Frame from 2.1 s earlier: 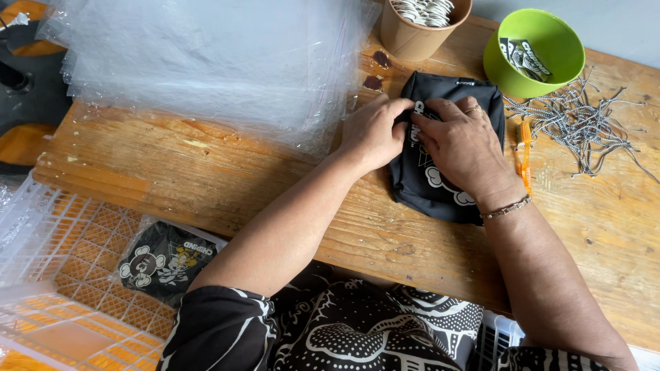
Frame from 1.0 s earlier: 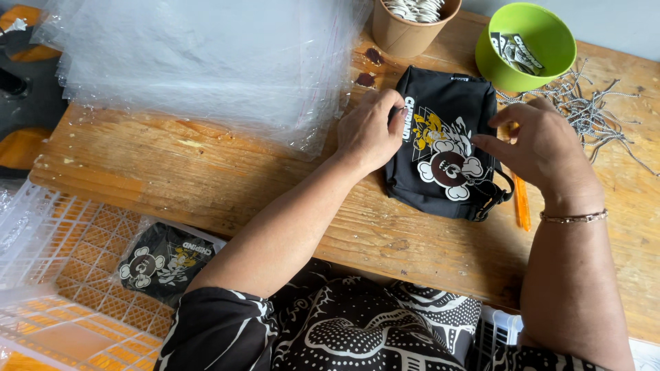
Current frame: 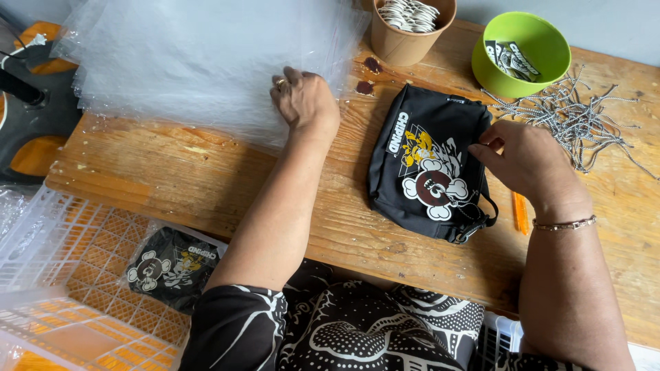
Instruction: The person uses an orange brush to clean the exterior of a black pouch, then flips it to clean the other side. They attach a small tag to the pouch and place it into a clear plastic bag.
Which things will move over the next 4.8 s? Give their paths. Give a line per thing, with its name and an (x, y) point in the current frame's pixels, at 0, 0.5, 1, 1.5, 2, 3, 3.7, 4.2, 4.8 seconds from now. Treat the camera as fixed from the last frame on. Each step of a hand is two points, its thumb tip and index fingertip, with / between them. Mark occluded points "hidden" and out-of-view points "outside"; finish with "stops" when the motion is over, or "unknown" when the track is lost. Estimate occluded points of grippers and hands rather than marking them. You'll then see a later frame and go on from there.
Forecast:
clear plastic bag: hidden hidden (265, 77) (323, 152) (319, 137) (313, 138) (307, 132) stops
left hand: (315, 94)/(307, 93) (336, 79)/(324, 94) (354, 76)/(344, 88) (427, 152)/(413, 153) (421, 114)/(403, 136) (406, 126)/(403, 123) (362, 100)/(362, 100) (354, 95)/(351, 93) (371, 105)/(366, 101)
right hand: (475, 149)/(483, 148) (472, 149)/(480, 145) (479, 144)/(488, 137) (459, 103)/(444, 138) (417, 131)/(416, 139) (421, 159)/(408, 130) (490, 127)/(518, 119) (451, 149)/(483, 145) (436, 163)/(475, 128)

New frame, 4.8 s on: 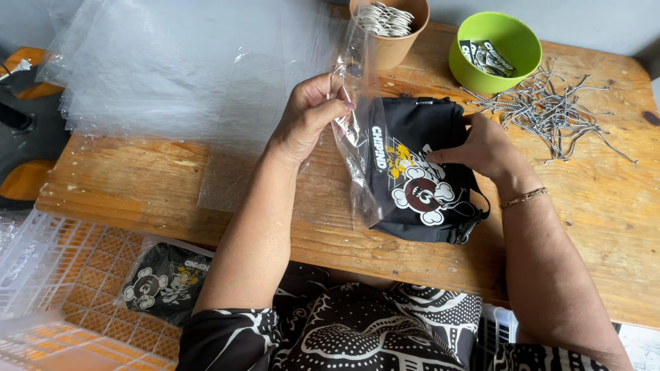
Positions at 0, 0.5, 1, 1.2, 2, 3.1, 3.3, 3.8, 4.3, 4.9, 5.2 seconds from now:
black printed pouch with bear tag: (420, 170) (422, 164) (409, 164) (409, 156) (481, 164) (499, 192) (484, 192) (510, 183) (496, 192) (480, 201) (481, 186)
clear plastic bag: (292, 139) (291, 143) (290, 145) (288, 143) (304, 141) (315, 133) (309, 130) (289, 136) (288, 139) (291, 139) (293, 137)
left hand: (353, 108)/(348, 105) (354, 111)/(351, 106) (363, 116)/(361, 112) (363, 116)/(362, 112) (383, 114)/(383, 120) (414, 140)/(419, 136) (414, 145)/(429, 130) (394, 158)/(400, 151) (386, 159)/(401, 149) (395, 141)/(415, 139) (404, 153)/(422, 144)
right hand: (423, 161)/(458, 124) (428, 154)/(454, 129) (418, 135)/(432, 126) (413, 126)/(428, 116) (492, 131)/(490, 120) (507, 152)/(510, 138) (490, 154)/(491, 138) (531, 143)/(530, 133) (511, 150)/(507, 141) (486, 161)/(483, 151) (492, 147)/(485, 141)

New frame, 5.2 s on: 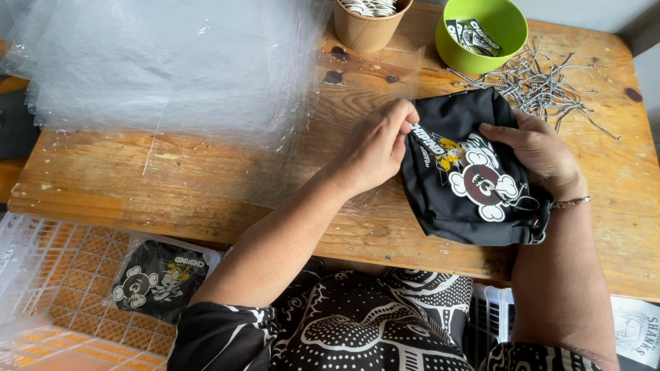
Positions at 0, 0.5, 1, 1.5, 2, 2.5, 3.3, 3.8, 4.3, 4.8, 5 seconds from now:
black printed pouch with bear tag: (470, 168) (443, 168) (439, 173) (438, 169) stops
clear plastic bag: (278, 124) (273, 128) (268, 131) (268, 132) (269, 128) stops
left hand: (392, 138)/(410, 128) (382, 142)/(400, 125) (375, 139)/(393, 124) (385, 141)/(399, 119) (381, 139)/(395, 116) (381, 138)/(387, 127) (386, 131)/(392, 125) (388, 133)/(398, 120) stops
right hand: (480, 129)/(473, 123) (455, 136)/(483, 121) (466, 140)/(469, 121) (455, 140)/(496, 104) (416, 159)/(409, 144) (408, 160)/(407, 145) (399, 175)/(394, 158) (402, 168)/(400, 150) (408, 169)/(408, 151) stops

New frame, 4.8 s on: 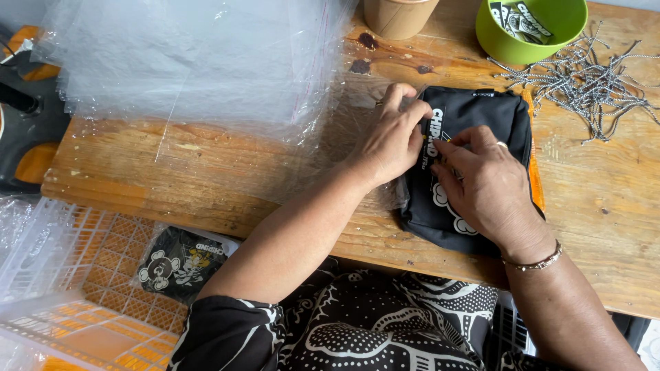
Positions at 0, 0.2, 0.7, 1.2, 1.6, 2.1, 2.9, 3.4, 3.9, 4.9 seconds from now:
black printed pouch with bear tag: (466, 169) (466, 169) (465, 168) (464, 169) (464, 171) (461, 169) (461, 173) (463, 172) (495, 165) (498, 183)
clear plastic bag: (294, 123) (293, 123) (295, 123) (294, 123) (293, 125) (293, 124) (294, 124) (291, 118) (292, 109) (311, 120)
left hand: (413, 131)/(429, 118) (414, 131)/(432, 118) (418, 130)/(428, 116) (425, 130)/(428, 118) (427, 136)/(427, 116) (426, 133)/(424, 114) (422, 124)/(422, 109) (376, 119)/(384, 122) (362, 114)/(381, 89) (406, 129)/(431, 83)
right hand: (436, 168)/(435, 147) (435, 169)/(435, 151) (433, 167)/(432, 148) (471, 158)/(469, 133) (509, 137)/(545, 111) (491, 137)/(513, 104) (481, 135)/(498, 115) (492, 128)/(507, 107) (526, 121)/(531, 104) (508, 133)/(510, 119)

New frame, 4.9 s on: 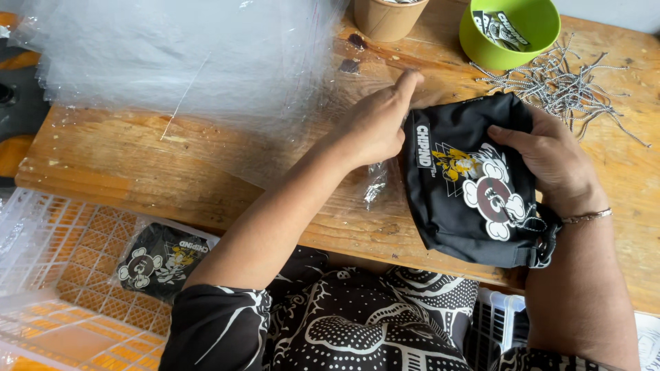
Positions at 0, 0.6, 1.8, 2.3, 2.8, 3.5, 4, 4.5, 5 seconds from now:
black printed pouch with bear tag: (478, 180) (488, 165) (447, 152) (455, 149) (450, 148) (467, 136) (448, 149) (425, 163) (423, 165)
clear plastic bag: (301, 115) (302, 122) (306, 118) (319, 112) (321, 113) (322, 114) (304, 118) (300, 127) (305, 126)
left hand: (393, 127)/(417, 83) (406, 127)/(426, 86) (407, 135)/(397, 113) (382, 155)/(393, 133) (395, 138)/(376, 109) (400, 167)/(397, 146) (425, 105)/(404, 70) (433, 114)/(414, 68) (427, 95)/(407, 53)
right hand: (489, 133)/(490, 119) (499, 116)/(496, 99) (490, 107)/(492, 96) (498, 105)/(502, 98) (496, 103)/(502, 99) (520, 96)/(529, 86) (498, 104)/(504, 94) (465, 125)/(465, 107) (467, 138)/(484, 105)

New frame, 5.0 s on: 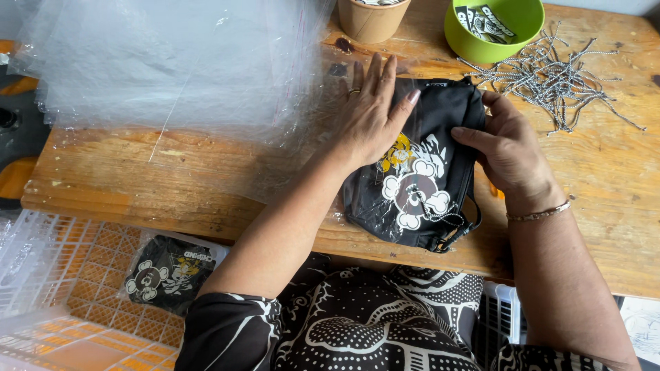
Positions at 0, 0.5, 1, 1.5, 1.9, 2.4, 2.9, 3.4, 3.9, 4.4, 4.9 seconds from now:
black printed pouch with bear tag: (415, 163) (404, 170) (400, 166) (401, 162) (388, 159) (380, 145) (360, 132) (348, 129) (337, 120) (346, 117) (379, 128)
clear plastic bag: (296, 132) (300, 132) (307, 125) (311, 122) (309, 122) (310, 122) (311, 121) (312, 122) (313, 119) (329, 117) (368, 139)
left hand: (412, 94)/(392, 53) (425, 102)/(420, 70) (430, 71)/(416, 76) (456, 88)/(426, 59) (439, 141)/(412, 99) (446, 155)/(418, 106) (450, 158)/(424, 108) (419, 176)/(426, 101) (376, 161)/(405, 98) (387, 166)/(420, 99) (449, 107)/(427, 75)
right hand: (456, 134)/(470, 100) (450, 135)/(448, 103) (445, 138)/(444, 106) (451, 127)/(461, 117) (445, 150)/(442, 156) (439, 141)/(437, 143) (438, 133)/(414, 140) (426, 138)/(417, 151) (399, 174)/(398, 157) (445, 164)/(434, 158) (451, 146)/(445, 128)

